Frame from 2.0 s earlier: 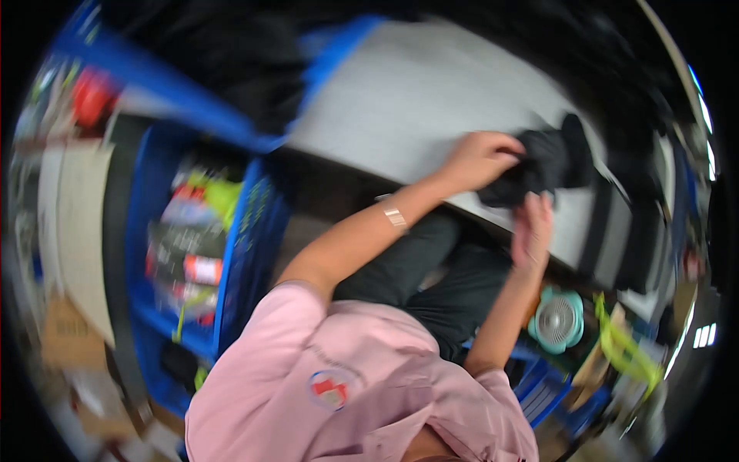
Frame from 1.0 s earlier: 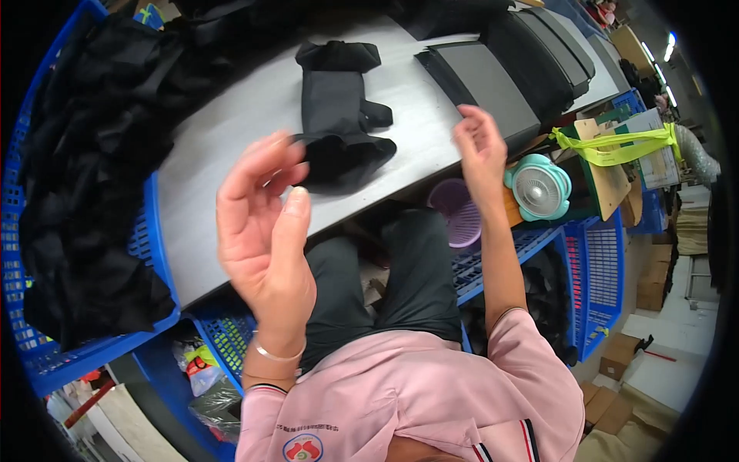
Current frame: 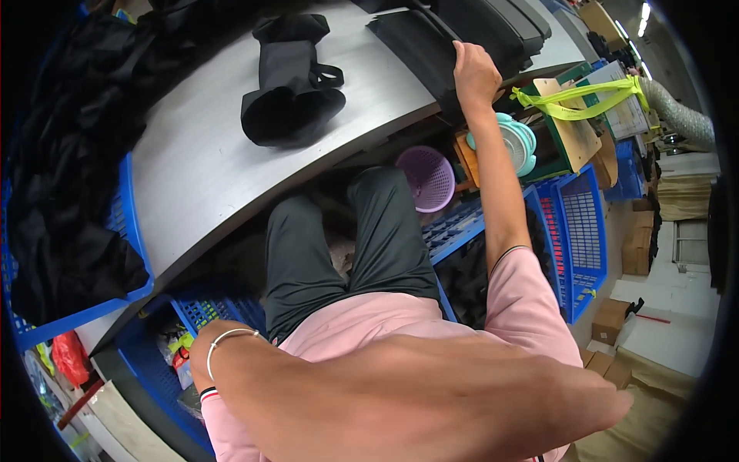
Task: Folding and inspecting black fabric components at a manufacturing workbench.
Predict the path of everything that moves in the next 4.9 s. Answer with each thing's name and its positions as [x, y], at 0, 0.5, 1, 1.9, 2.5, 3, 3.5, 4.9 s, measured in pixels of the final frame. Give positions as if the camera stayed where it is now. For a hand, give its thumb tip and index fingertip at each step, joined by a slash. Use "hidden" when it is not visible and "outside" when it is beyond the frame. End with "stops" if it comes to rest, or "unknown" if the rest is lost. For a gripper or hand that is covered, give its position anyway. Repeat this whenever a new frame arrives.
black fabric sleeve with loop: [289, 79] [289, 79] [289, 79] [331, 111] [339, 132] [325, 141] [320, 112] [308, 119]
gray stiff insert panel: [439, 25] [296, 199] [317, 202] hidden hidden hidden hidden hidden
left hand: outside/[616, 430] [298, 246]/[330, 179] [329, 207]/[333, 188] [335, 193]/[345, 156] [321, 219]/[315, 177] [329, 214]/[314, 173] [296, 206]/[279, 169] [309, 212]/[294, 191]
right hand: [455, 46]/[461, 49] [348, 261]/[348, 246] [350, 243]/[349, 211] [347, 145]/[337, 129] [360, 149]/[347, 140] [349, 155]/[328, 147] [317, 160]/[326, 135] [303, 200]/[304, 182]

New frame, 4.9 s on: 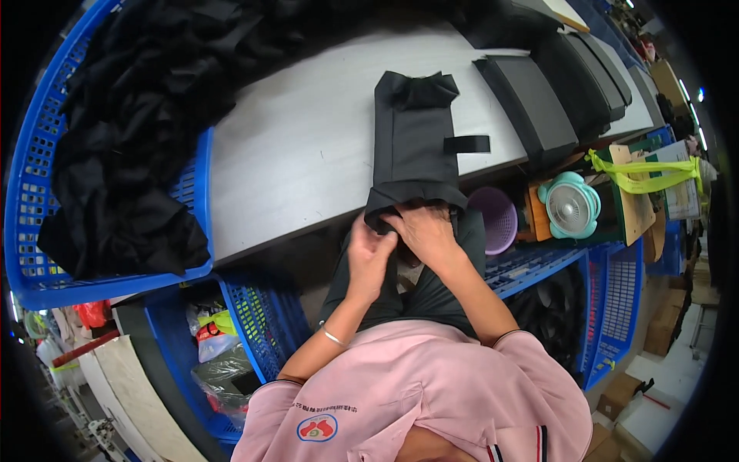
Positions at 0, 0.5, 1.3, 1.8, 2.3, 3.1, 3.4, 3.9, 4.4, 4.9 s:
black fabric sleeve with loop: [416, 144] [399, 211] [438, 277] [544, 301] hidden hidden hidden hidden hidden hidden
pile of black fabric pieces: hidden hidden hidden hidden outside outside outside [350, 4] outside [396, 23]
left hand: [392, 234]/[381, 209] [361, 225]/[370, 213] [387, 249]/[393, 239] [508, 271]/[504, 262] [497, 221]/[498, 218] outside outside [327, 45]/[337, 22] [399, 20]/outside [395, 30]/outside
right hand: [387, 220]/[391, 202] [389, 285]/[391, 271] [450, 264]/[457, 269] [525, 295]/[522, 294] [504, 329]/[506, 336] [545, 269]/[557, 260] [495, 91]/[508, 54] [419, 2]/outside [421, 49]/[400, 31] [431, 71]/[417, 60]

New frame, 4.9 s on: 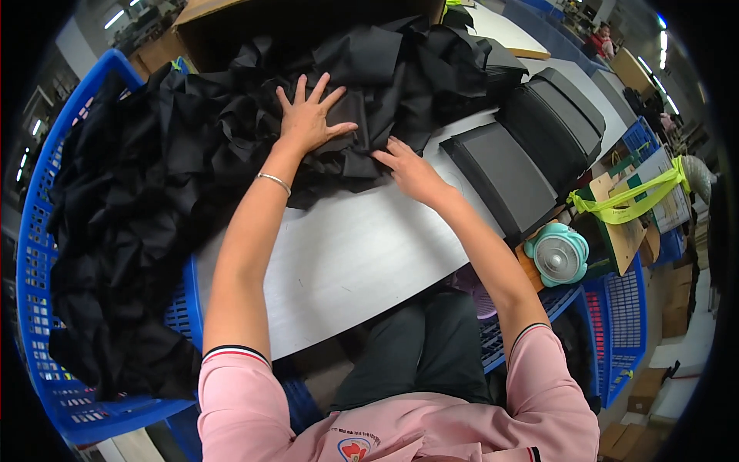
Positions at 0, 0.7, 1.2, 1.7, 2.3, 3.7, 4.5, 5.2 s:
black fabric sleeve with loop: hidden hidden [456, 247] [443, 281] [367, 270] [396, 356] [369, 297] [322, 344]
pile of black fabric pieces: [358, 104] [328, 109] [325, 117] stops
crumpled black fabric piece: hidden hidden [430, 192] [442, 223] stops
left hand: [355, 128]/[341, 87] [333, 174]/[319, 127] [427, 275]/[406, 230] [384, 292]/[393, 286] [356, 325]/[351, 310] [329, 337]/[330, 330] [324, 348]/[335, 349] [288, 302]/[295, 299]
right hand: [396, 168]/[380, 158] [452, 128]/[456, 108] [419, 299]/[411, 288] [447, 312]/[470, 304] [393, 326]/[386, 316] [328, 300]/[322, 271] [313, 258]/[315, 246] [372, 348]/[398, 316]

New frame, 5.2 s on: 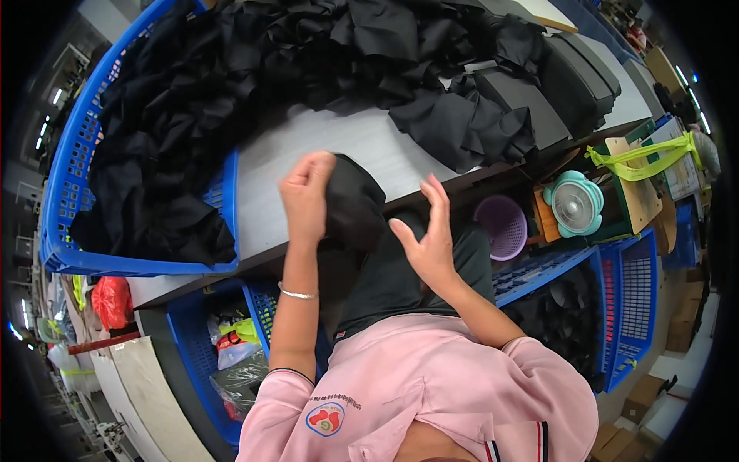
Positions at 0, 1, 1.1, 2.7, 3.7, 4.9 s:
black fabric sleeve with loop: [350, 206] [338, 235] [336, 253] [289, 209] [304, 162] [302, 167]
left hand: [326, 158]/[332, 159] [331, 180]/[352, 155] [331, 161]/[353, 145] [283, 237]/[291, 215] [326, 206]/[322, 187] [278, 198]/[271, 188]
right hand: [396, 220]/[422, 189] [329, 275]/[326, 275] [333, 285]/[330, 285] [361, 166]/[363, 166] [334, 189]/[335, 176] [409, 146]/[439, 118]

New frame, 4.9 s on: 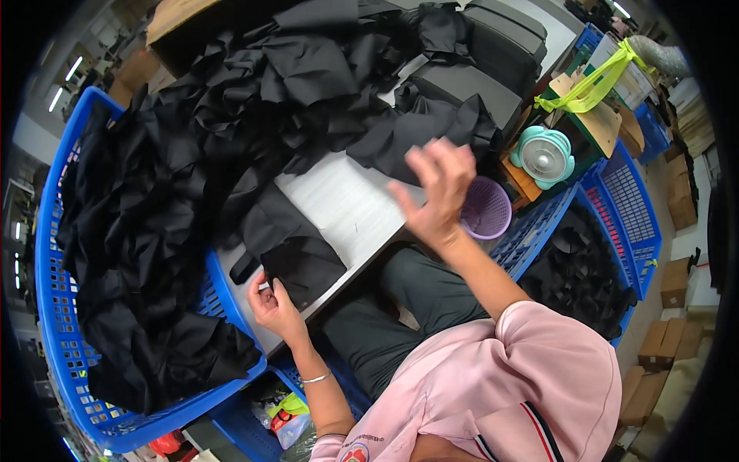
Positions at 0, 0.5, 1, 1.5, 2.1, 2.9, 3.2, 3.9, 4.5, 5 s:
black fabric sleeve with loop: [289, 245] [299, 238] [299, 238] [299, 238] [299, 238] [286, 231] [321, 235] [341, 245] [344, 266] [344, 275]
gray stiff insert panel: [473, 92] [473, 92] [470, 89] [477, 77] [360, 300] [367, 277] hidden hidden hidden hidden
crumpled black fabric piece: [416, 133] [386, 146] [402, 147] stops
left hand: [276, 281]/[265, 274] [291, 274]/[275, 265] [295, 307]/[274, 299] [393, 294]/[376, 272] [361, 312]/[371, 264] [303, 280]/[286, 245] [374, 291]/[382, 264] [391, 328]/[342, 326] [382, 327]/[358, 311] [383, 337]/[351, 328]
right hand: [386, 185]/[408, 149] [361, 148]/[379, 122] [476, 112]/[482, 104] [489, 95]/[491, 98] [421, 305]/[417, 303] [406, 286]/[389, 265] [384, 277]/[375, 264] [369, 252]/[356, 242] [376, 261]/[361, 265] [376, 271]/[358, 270]

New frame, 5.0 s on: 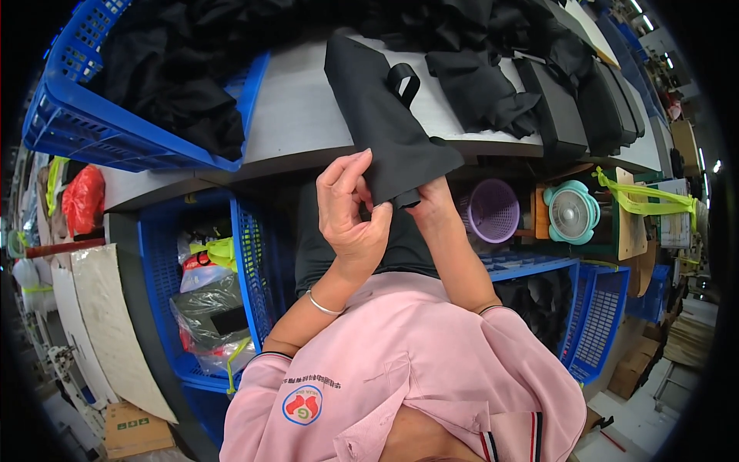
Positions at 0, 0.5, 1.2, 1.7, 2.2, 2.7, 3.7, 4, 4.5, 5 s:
black fabric sleeve with loop: [383, 121] [380, 121] [374, 125] [368, 126] [368, 121] [357, 100] [358, 100] [370, 101] [345, 156] [360, 173]
left hand: [374, 199]/[366, 153] [379, 204]/[376, 166] [379, 204]/[376, 166] [378, 204]/[378, 165] [361, 203]/[359, 163] [314, 188]/[311, 165] [335, 171]/[334, 166] [332, 184]/[336, 181] [332, 173]/[338, 168] [337, 194]/[342, 186]
right hand: [408, 143]/[390, 136] [418, 151]/[393, 142] [402, 147]/[383, 141] [398, 150]/[379, 144] [390, 143]/[374, 137] [355, 154]/[349, 132] [341, 166]/[348, 161] [354, 169]/[363, 165] [405, 195]/[401, 188] [393, 176]/[387, 175]

